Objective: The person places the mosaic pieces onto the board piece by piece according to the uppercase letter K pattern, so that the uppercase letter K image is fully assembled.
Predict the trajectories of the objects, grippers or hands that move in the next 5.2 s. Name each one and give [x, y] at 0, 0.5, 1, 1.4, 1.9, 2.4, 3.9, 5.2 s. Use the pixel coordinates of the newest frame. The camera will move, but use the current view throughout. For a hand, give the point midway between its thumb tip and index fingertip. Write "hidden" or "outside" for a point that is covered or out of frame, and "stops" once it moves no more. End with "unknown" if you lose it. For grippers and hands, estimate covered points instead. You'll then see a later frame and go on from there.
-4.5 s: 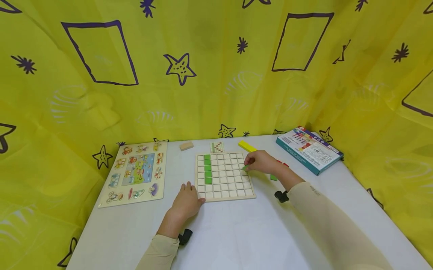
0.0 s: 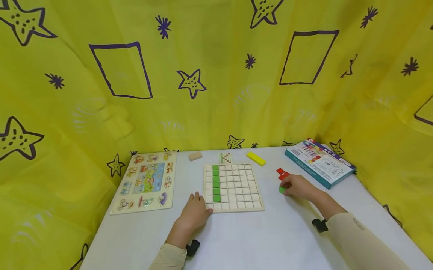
green square mosaic tile: [282, 191] [282, 190] [276, 187] [259, 182] [237, 184] [220, 197] [217, 205] [217, 205]
right hand: [285, 192] [285, 193] [279, 186] [262, 181] [240, 184] [222, 197] [229, 194] [292, 188]

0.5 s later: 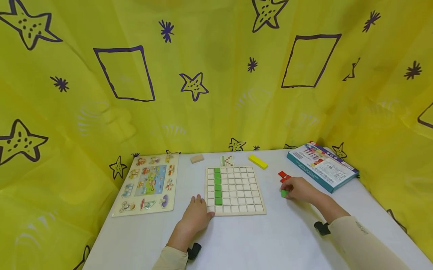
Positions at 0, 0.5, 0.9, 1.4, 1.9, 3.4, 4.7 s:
green square mosaic tile: [284, 193] [278, 190] [260, 185] [239, 187] [222, 199] [219, 208] [219, 208]
right hand: [287, 196] [281, 189] [264, 184] [242, 187] [224, 200] [230, 196] [294, 191]

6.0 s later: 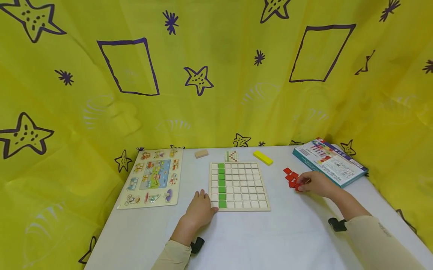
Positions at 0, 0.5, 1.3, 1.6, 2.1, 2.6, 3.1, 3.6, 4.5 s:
red square mosaic tile: [298, 185] [274, 174] [238, 180] [231, 182] stops
right hand: [301, 188] [277, 175] [240, 180] [233, 181] [230, 182] [231, 182] [230, 182] [240, 175] [284, 180]

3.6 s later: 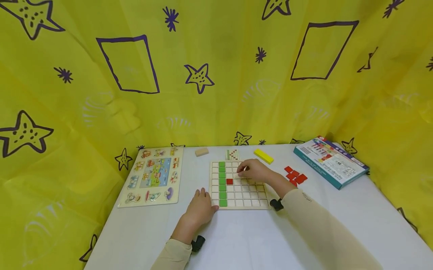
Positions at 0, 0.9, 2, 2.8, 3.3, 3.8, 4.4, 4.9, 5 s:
red square mosaic tile: [294, 183] [294, 183] [292, 182] [280, 179] [254, 171] [238, 172] [236, 175] stops
right hand: [241, 174] [285, 178] [293, 184] [282, 178] [256, 171] [240, 172] [238, 175] [239, 172] [242, 171]

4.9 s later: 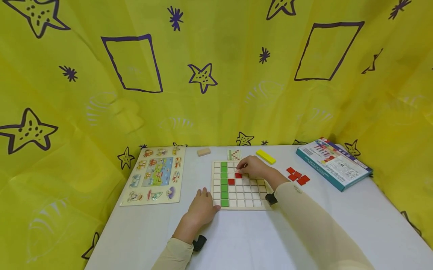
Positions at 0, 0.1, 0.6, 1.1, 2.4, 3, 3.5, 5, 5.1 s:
red square mosaic tile: [302, 181] [302, 181] [302, 181] [302, 181] [302, 181] [287, 172] [267, 166] [244, 169] [244, 169]
right hand: [241, 172] [244, 171] [271, 170] [294, 175] [303, 184] [289, 171] [269, 166] [246, 169] [246, 169]

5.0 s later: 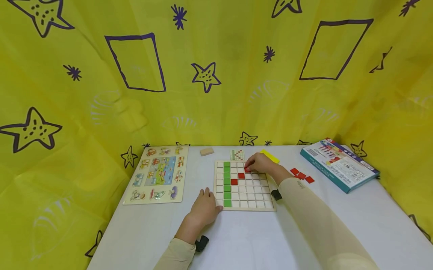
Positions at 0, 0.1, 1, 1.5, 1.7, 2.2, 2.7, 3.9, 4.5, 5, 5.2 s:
red square mosaic tile: [310, 179] [310, 179] [310, 179] [310, 179] [310, 179] [310, 179] [310, 179] [301, 164] [272, 160] [257, 161] [255, 163]
right hand: [249, 169] [249, 169] [252, 166] [277, 167] [286, 168] [306, 173] [312, 178] [302, 165] [275, 159] [261, 161] [258, 162]

